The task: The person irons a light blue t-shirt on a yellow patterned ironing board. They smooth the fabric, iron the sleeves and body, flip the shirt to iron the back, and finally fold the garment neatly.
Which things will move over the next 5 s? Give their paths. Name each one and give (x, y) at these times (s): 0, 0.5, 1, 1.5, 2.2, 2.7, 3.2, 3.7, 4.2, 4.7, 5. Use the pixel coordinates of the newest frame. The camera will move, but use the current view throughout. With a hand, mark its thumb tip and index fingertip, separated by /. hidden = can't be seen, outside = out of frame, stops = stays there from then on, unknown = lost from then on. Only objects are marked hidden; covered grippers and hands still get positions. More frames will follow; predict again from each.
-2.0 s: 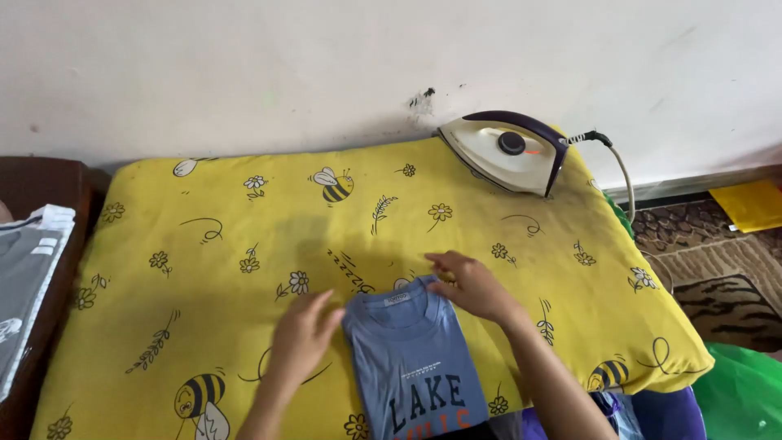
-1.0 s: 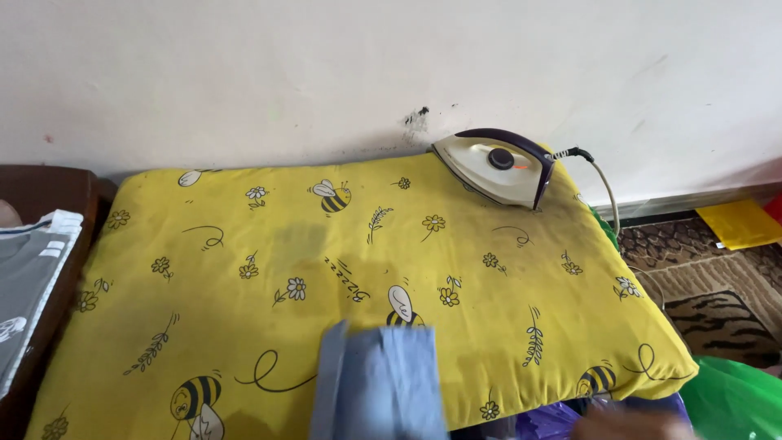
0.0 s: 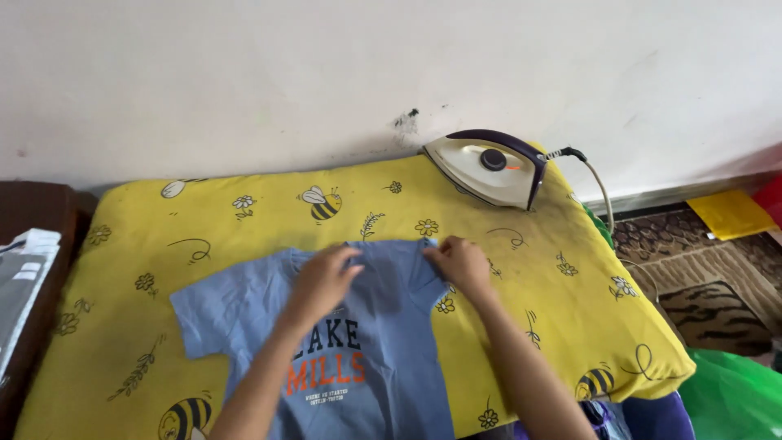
light blue printed t-shirt: (328, 348) (319, 342) (319, 333) (319, 331) (316, 329) (338, 332) (331, 332) (335, 337) (331, 329) stops
white and purple clothes iron: (491, 167) (491, 167) (491, 167) (491, 167) (491, 167) (488, 166) (483, 343) (446, 272) (413, 234) (448, 288) (409, 238)
left hand: (361, 271)/(361, 256) (435, 243)/(438, 241) (445, 232)/(440, 234) (442, 228)/(439, 231) (442, 254)/(437, 255) (419, 232)/(408, 224) (403, 237)/(382, 250) (386, 238)/(371, 243) (368, 237)/(362, 220) (362, 241)/(354, 215) (354, 238)/(350, 215)
right hand: (422, 254)/(439, 255) (448, 263)/(460, 271) (434, 295)/(437, 291) (450, 292)/(450, 298) (448, 294)/(448, 284) (487, 156)/(489, 132) (481, 325)/(461, 285) (441, 248)/(417, 223) (406, 214)/(384, 194) (441, 270)/(408, 247) (398, 224)/(373, 205)

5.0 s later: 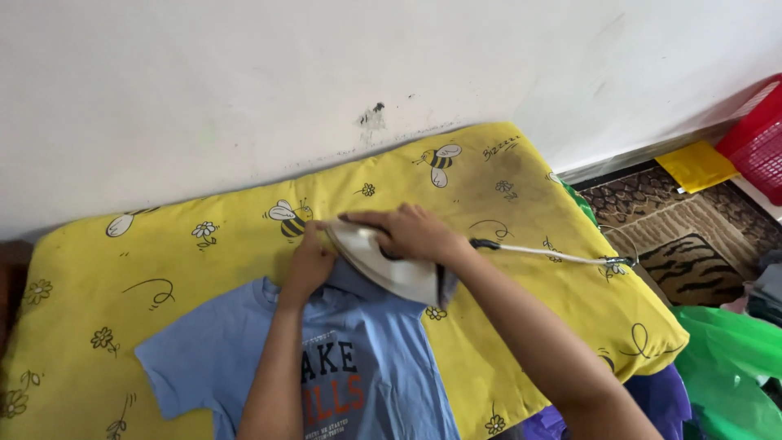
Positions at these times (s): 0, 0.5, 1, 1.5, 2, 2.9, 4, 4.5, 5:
light blue printed t-shirt: (318, 361) (317, 359) (316, 362) (323, 363) (316, 366) (271, 244) (309, 300) (297, 302) (292, 301)
white and purple clothes iron: (393, 257) (406, 275) (455, 320) (392, 241) (511, 212) (518, 223) (504, 221) (487, 342) (489, 369)
left hand: (334, 256)/(327, 231) (332, 252)/(319, 224) (330, 251)/(314, 225) (310, 250)/(292, 224) (228, 325)/(221, 307) (142, 342)/(146, 337) (429, 391)/(424, 365) (400, 262)/(399, 264) (392, 262)/(386, 255)
right hand: (380, 241)/(350, 224) (397, 253)/(366, 233) (438, 293)/(408, 265) (388, 214)/(354, 194) (462, 201)/(444, 182) (473, 220)/(457, 218) (503, 200)/(485, 165) (477, 317)/(454, 276) (482, 346)/(458, 307)

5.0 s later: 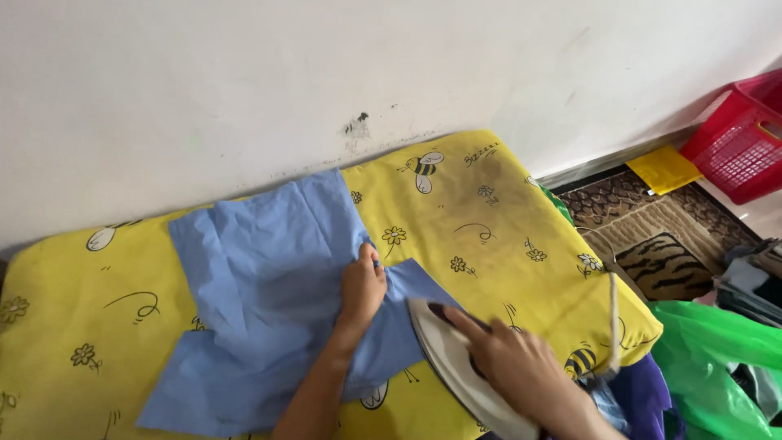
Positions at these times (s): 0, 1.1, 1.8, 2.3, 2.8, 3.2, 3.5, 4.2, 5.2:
light blue printed t-shirt: (281, 308) (277, 310) (276, 307) (290, 308) (290, 308) (290, 308) (290, 308) (308, 298) (217, 153)
white and purple clothes iron: (477, 364) (411, 265) (426, 291) (477, 336) (431, 252) (485, 257) (491, 220) stops
left hand: (380, 267)/(374, 260) (365, 260)/(362, 247) (371, 261)/(367, 249) (387, 423)/(395, 411) unknown
right hand: (469, 342)/(445, 306) (411, 228)/(398, 205) (422, 268)/(408, 236) (469, 306)/(440, 269) (432, 225)/(408, 198) (483, 224)/(452, 205) (442, 349)/(428, 298) (196, 378)/(139, 382) (425, 151)/(426, 144)

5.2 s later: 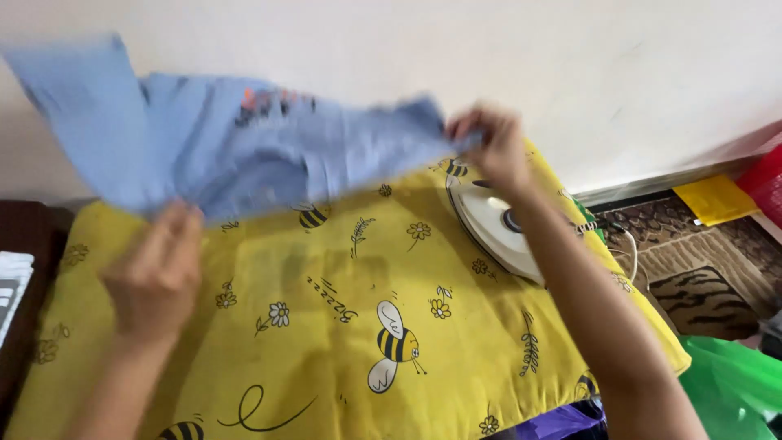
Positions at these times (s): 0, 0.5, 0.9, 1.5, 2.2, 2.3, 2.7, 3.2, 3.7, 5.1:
light blue printed t-shirt: (263, 134) (324, 259) stops
white and purple clothes iron: (511, 226) (511, 226) (511, 226) (510, 256) (434, 292) (449, 348) (425, 234) (440, 320) (446, 284) (411, 288)
left hand: (190, 214)/(196, 216) (304, 371)/(327, 348) (441, 315)/(425, 276) (417, 363)/(422, 326) (382, 351)/(377, 352) (381, 349)/(375, 353) (379, 349)/(375, 351) (374, 352)/(374, 349) (374, 355)/(373, 349) (342, 368)/(345, 359)
right hand: (456, 151)/(459, 144) (486, 290)/(474, 290) (427, 295)/(445, 257) (508, 229)/(479, 198) (442, 268)/(424, 230) (457, 319)/(436, 274) (432, 208)/(421, 181) (449, 299)/(434, 256) (452, 266)/(432, 224) (380, 309)/(400, 281)

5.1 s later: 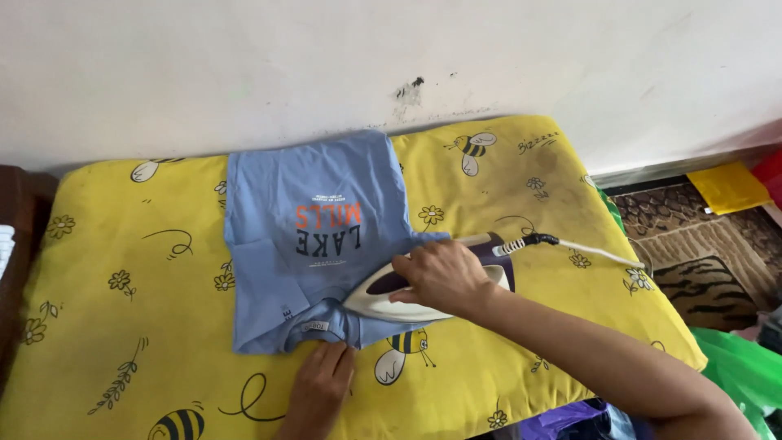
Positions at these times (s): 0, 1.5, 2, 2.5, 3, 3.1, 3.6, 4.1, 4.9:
light blue printed t-shirt: (328, 242) (329, 238) (335, 237) (384, 270) (389, 299) (382, 293) (372, 275) (363, 153) (381, 283)
white and purple clothes iron: (430, 284) (487, 241) (549, 211) (575, 230) stops
left hand: (350, 359)/(353, 350) (347, 353)/(351, 356) (352, 325)/(353, 322) (339, 296)/(338, 288) (403, 313)/(390, 279) (384, 301)/(373, 306) (143, 192)/(160, 184) (163, 202)/(186, 178) (318, 426)/(316, 418)
right hand: (392, 301)/(415, 272) (445, 224)/(479, 219) (493, 202)/(515, 179) (519, 253)/(515, 249) (438, 274)/(426, 267) (456, 318)/(426, 244) (564, 178)/(541, 163) (576, 171)/(533, 153) (547, 337)/(522, 322)

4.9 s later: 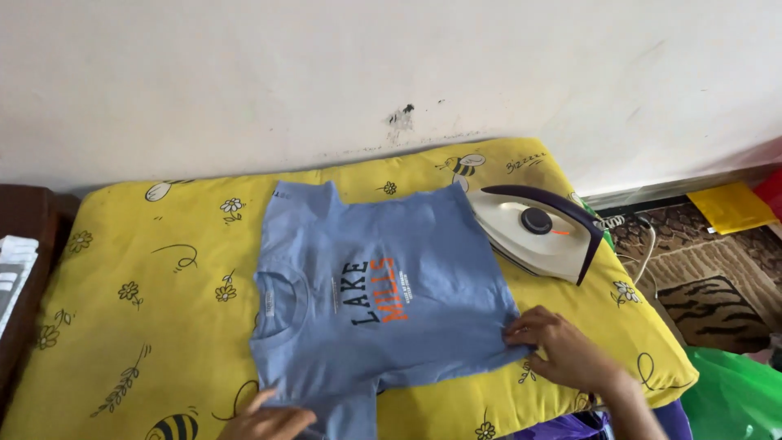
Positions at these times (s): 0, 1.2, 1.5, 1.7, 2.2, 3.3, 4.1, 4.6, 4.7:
white and purple clothes iron: (534, 230) (534, 230) (534, 230) (534, 230) (534, 230) (534, 230) (534, 230) (490, 193) (449, 222)
left hand: (306, 433)/(306, 427) (287, 204)/(282, 207) (379, 226)/(377, 214) (384, 229)/(376, 203) (397, 338)/(388, 297) (427, 337)/(428, 302) (536, 399)/(543, 349) (314, 264)/(305, 252) (274, 246)/(259, 241)
right hand: (531, 346)/(506, 332) (456, 185)/(458, 189) (398, 227)/(401, 205) (414, 221)/(436, 194) (486, 327)/(504, 286) (447, 320)/(441, 285) (560, 274)/(581, 252) (450, 191)/(486, 177) (414, 221)/(449, 202)

